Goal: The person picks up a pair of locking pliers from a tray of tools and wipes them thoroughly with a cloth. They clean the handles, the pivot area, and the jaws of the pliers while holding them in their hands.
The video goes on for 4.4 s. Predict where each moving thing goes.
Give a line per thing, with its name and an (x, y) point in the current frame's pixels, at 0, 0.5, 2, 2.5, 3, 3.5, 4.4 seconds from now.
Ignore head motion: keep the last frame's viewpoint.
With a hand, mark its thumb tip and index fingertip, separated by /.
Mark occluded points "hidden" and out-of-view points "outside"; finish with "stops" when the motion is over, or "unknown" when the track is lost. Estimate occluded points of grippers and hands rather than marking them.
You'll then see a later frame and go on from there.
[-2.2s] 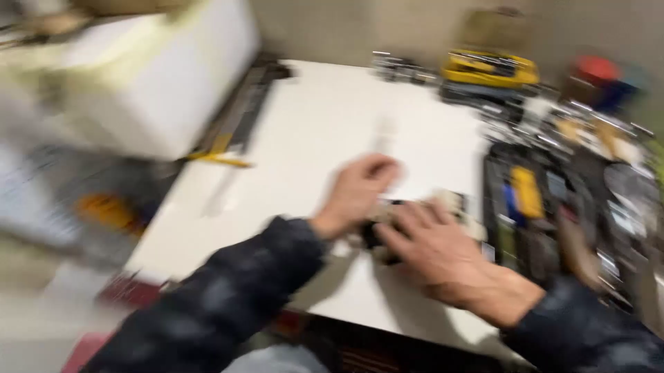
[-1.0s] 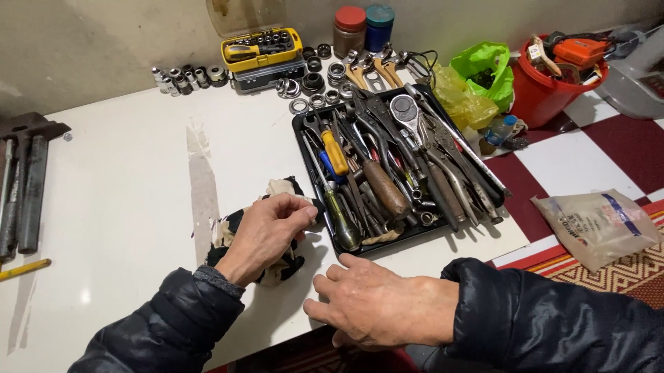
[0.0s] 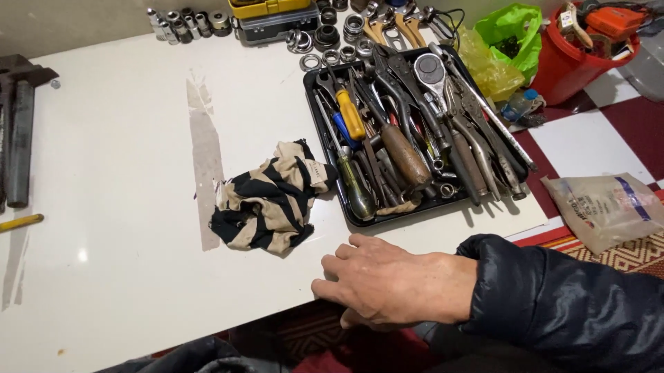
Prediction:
dark steel locking pliers: (421, 113) (421, 113) (396, 88) (394, 83) (394, 84) (396, 88) (256, 126)
right hand: (347, 328)/(325, 291) (339, 299)/(326, 282) (389, 119)/(416, 96) (387, 115)/(418, 90) (387, 115)/(417, 89) (383, 112)/(414, 89) (269, 172)/(285, 106)

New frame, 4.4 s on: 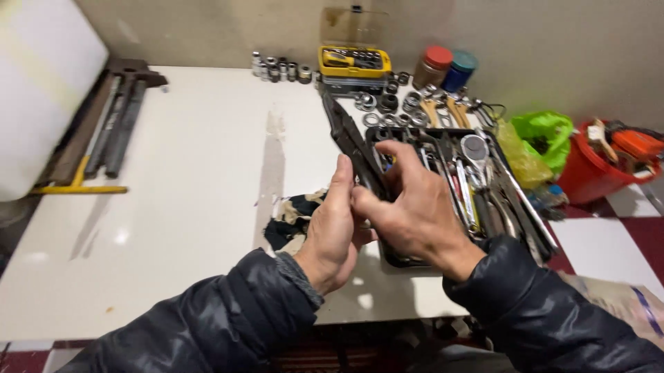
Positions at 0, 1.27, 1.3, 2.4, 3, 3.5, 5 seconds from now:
dark steel locking pliers: (359, 157) (253, 171) (253, 171) (284, 171) (304, 178) (299, 157) (345, 184)
black and beige striped cloth: (295, 220) (332, 219) (335, 213) (322, 183) (330, 177) (319, 205) (346, 191)
left hand: (346, 156)/(381, 168) (244, 154)/(287, 166) (244, 154)/(286, 166) (278, 153)/(313, 178) (295, 152)/(335, 161) (288, 144)/(326, 155) (314, 143)/(368, 171)
right hand: (358, 194)/(379, 148) (320, 216)/(323, 194) (322, 207)/(330, 182) (323, 175)/(311, 149) (337, 174)/(324, 137) (333, 207)/(309, 180) (356, 190)/(340, 162)

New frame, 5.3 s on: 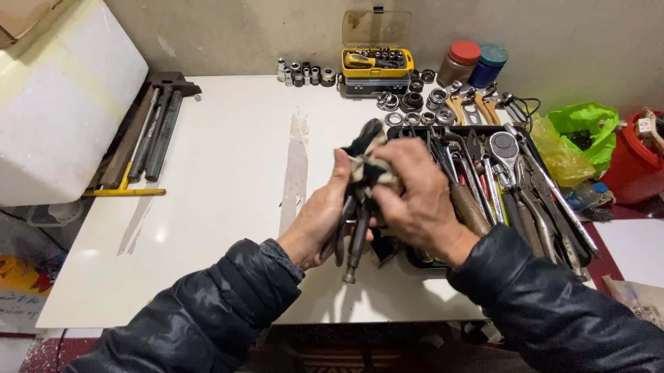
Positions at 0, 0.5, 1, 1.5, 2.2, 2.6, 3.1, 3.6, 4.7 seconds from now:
dark steel locking pliers: (359, 195) (359, 197) (356, 195) (357, 195) (337, 214) (351, 212) (345, 207) (347, 200) (323, 195)
black and beige striped cloth: (376, 176) (370, 175) (367, 169) (389, 143) (368, 123) (362, 146) (354, 162) (375, 128) (336, 187)
left hand: (338, 151)/(379, 192) (345, 152)/(377, 200) (347, 151)/(376, 196) (367, 172)/(374, 193) (339, 218)/(352, 230) (361, 210)/(362, 220) (361, 211)/(358, 219) (359, 211)/(355, 217) (340, 210)/(336, 204)
right hand: (380, 184)/(370, 159) (380, 183)/(368, 160) (372, 181)/(367, 160) (400, 122)/(394, 96) (383, 87)/(367, 95) (343, 139)/(357, 128) (347, 143)/(351, 134) (380, 104)/(387, 101) (323, 182)/(323, 172)

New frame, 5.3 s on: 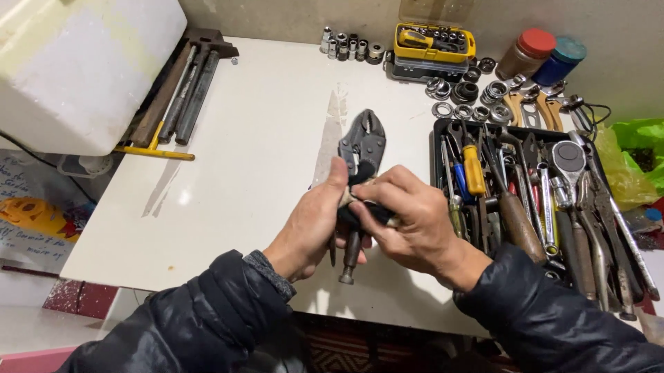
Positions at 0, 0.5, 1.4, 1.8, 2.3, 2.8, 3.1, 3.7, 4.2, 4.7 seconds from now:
black and beige striped cloth: (368, 205) (364, 192) (379, 158) (373, 173) (371, 184) (375, 167) (381, 160) (395, 169) (397, 178) (396, 166)
left hand: (338, 157)/(374, 201) (322, 152)/(363, 199) (335, 157)/(376, 207) (335, 159)/(376, 205) (335, 157)/(374, 199) (330, 154)/(377, 200) (332, 159)/(372, 201) (367, 171)/(377, 207) (383, 179)/(377, 206) (356, 161)/(377, 199)
right hand: (358, 197)/(358, 189) (357, 194)/(355, 183) (372, 154)/(368, 147) (365, 169)/(362, 167) (357, 178)/(355, 176) (372, 166)/(371, 160) (372, 165)/(369, 158) (379, 144)/(383, 125) (377, 151)/(386, 136) (390, 133)/(392, 127)

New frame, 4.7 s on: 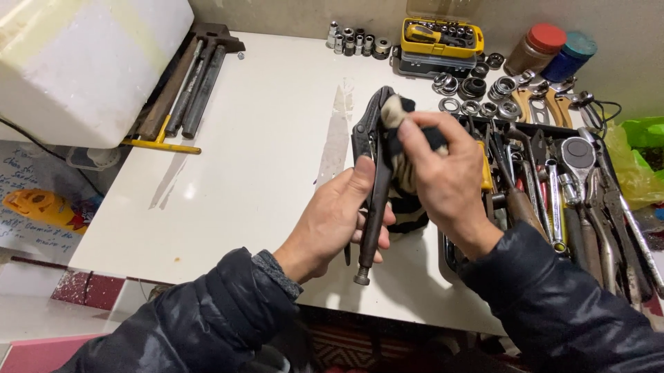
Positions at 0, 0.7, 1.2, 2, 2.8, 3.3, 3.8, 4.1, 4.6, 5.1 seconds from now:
dark steel locking pliers: (375, 172) (363, 185) (372, 184) (355, 168) (329, 141) (341, 125) (345, 133) (331, 134) (333, 132) (348, 138)
black and beige striped cloth: (405, 161) (374, 149) (377, 136) (353, 199) (363, 186) (375, 165) (378, 193) (379, 164) (372, 193) (378, 200)
left hand: (364, 154)/(385, 193) (339, 143)/(388, 196) (347, 152)/(393, 199) (323, 146)/(358, 187) (341, 148)/(340, 175) (345, 136)/(350, 175) (348, 145)/(342, 187) (338, 142)/(337, 179) (339, 145)/(333, 179) (355, 155)/(349, 191)
right hand: (399, 127)/(400, 121) (391, 136)/(382, 110) (377, 137)/(382, 129) (341, 216)/(352, 205) (368, 209)/(364, 151) (380, 187)/(376, 139) (367, 186)/(379, 142) (388, 151)/(394, 128) (364, 174)/(386, 145) (367, 204)/(375, 171)

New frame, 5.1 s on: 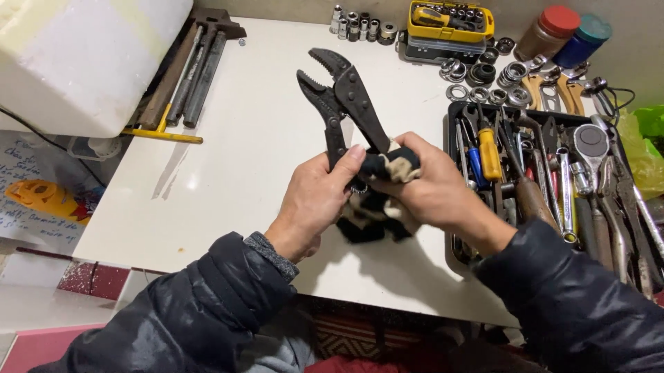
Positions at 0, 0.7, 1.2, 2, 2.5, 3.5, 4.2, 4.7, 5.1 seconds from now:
dark steel locking pliers: (353, 124) (360, 127) (363, 128) (365, 119) (355, 126) (386, 163) (383, 162) (385, 158) (381, 173)
black and beige striped cloth: (384, 189) (400, 199) (403, 206) (399, 187) (443, 137) (415, 180) (416, 173) (424, 163) (410, 188)
left hand: (360, 142)/(354, 179) (356, 138)/(357, 185) (359, 139)/(360, 186) (359, 135)/(357, 184) (337, 127)/(356, 178) (379, 168)/(378, 219) (375, 164)/(377, 212) (371, 165)/(376, 210) (376, 173)/(381, 217)
right hand: (372, 193)/(380, 159) (383, 197)/(390, 176) (387, 189)/(402, 170) (380, 187)/(401, 163) (464, 83)/(441, 66) (400, 125)/(415, 131) (415, 97)/(407, 105) (450, 94)/(425, 65) (396, 139)/(402, 114)

